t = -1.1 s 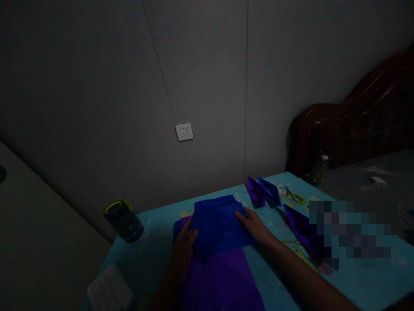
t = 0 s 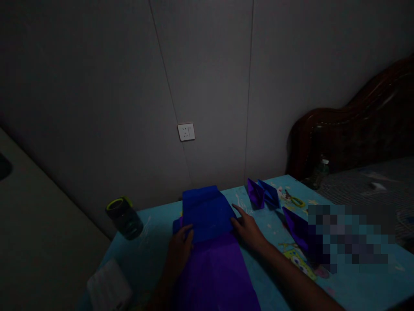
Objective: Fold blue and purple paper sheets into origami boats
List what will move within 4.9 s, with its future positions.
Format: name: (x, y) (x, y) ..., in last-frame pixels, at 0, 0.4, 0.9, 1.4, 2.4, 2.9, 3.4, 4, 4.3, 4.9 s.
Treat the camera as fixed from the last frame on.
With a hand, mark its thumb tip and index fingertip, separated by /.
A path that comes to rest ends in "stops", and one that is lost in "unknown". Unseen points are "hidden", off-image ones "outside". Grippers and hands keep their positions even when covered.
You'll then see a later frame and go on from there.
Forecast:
stack of blue and purple paper sheets: (210, 232) (210, 255) (209, 270) (207, 267) (205, 271) (206, 269) (208, 262) (208, 253) stops
left hand: (194, 228)/(193, 224) (188, 267)/(190, 257) (180, 278)/(181, 270) (180, 251)/(176, 241) (175, 252)/(171, 241) (178, 254)/(180, 241) (174, 252)/(176, 237) (185, 249)/(183, 239) (186, 247)/(183, 240) unknown
right hand: (231, 218)/(230, 206) (244, 251)/(235, 248) (228, 265)/(225, 247) (211, 261)/(207, 244) (224, 241)/(224, 231) (225, 240)/(225, 229) (225, 236)/(221, 233) (228, 234)/(225, 233) (228, 233)/(226, 233) (232, 232)/(228, 233)

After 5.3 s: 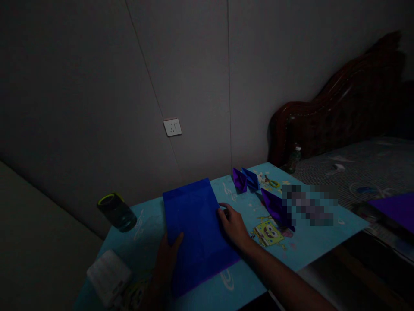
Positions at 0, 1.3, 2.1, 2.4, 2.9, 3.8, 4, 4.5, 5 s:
large purple origami boat: (277, 210) (209, 209) (197, 226) (200, 222) (203, 220) (201, 215) (200, 215) (203, 217) (199, 217)
right hand: (219, 210)/(218, 205) (220, 210)/(214, 205) (206, 222)/(200, 220) (208, 217)/(204, 213) (208, 215)/(206, 210) (208, 214)/(206, 212) (209, 213)/(206, 209) (210, 214)/(206, 209) (207, 217)/(204, 210)

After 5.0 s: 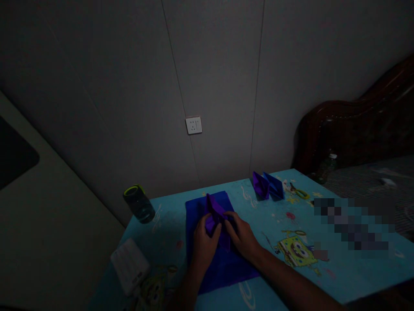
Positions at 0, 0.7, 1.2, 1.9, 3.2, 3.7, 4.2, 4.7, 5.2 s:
large purple origami boat: (217, 220) (223, 223) (217, 228) (215, 232) (220, 221) (220, 225) (218, 224) (215, 224) (220, 216)
left hand: (218, 224)/(212, 214) (208, 219)/(209, 213) (208, 224)/(207, 223) (209, 223)/(204, 226) (208, 224)/(207, 216) (210, 226)/(210, 214) (205, 226)/(204, 214) (200, 219)/(202, 214) (221, 238)/(218, 231)
right hand: (227, 222)/(223, 214) (232, 215)/(225, 214) (227, 227)/(217, 225) (227, 233)/(217, 227) (231, 217)/(224, 217) (229, 223)/(222, 219) (229, 227)/(221, 219) (231, 225)/(223, 216) (231, 222)/(227, 211)

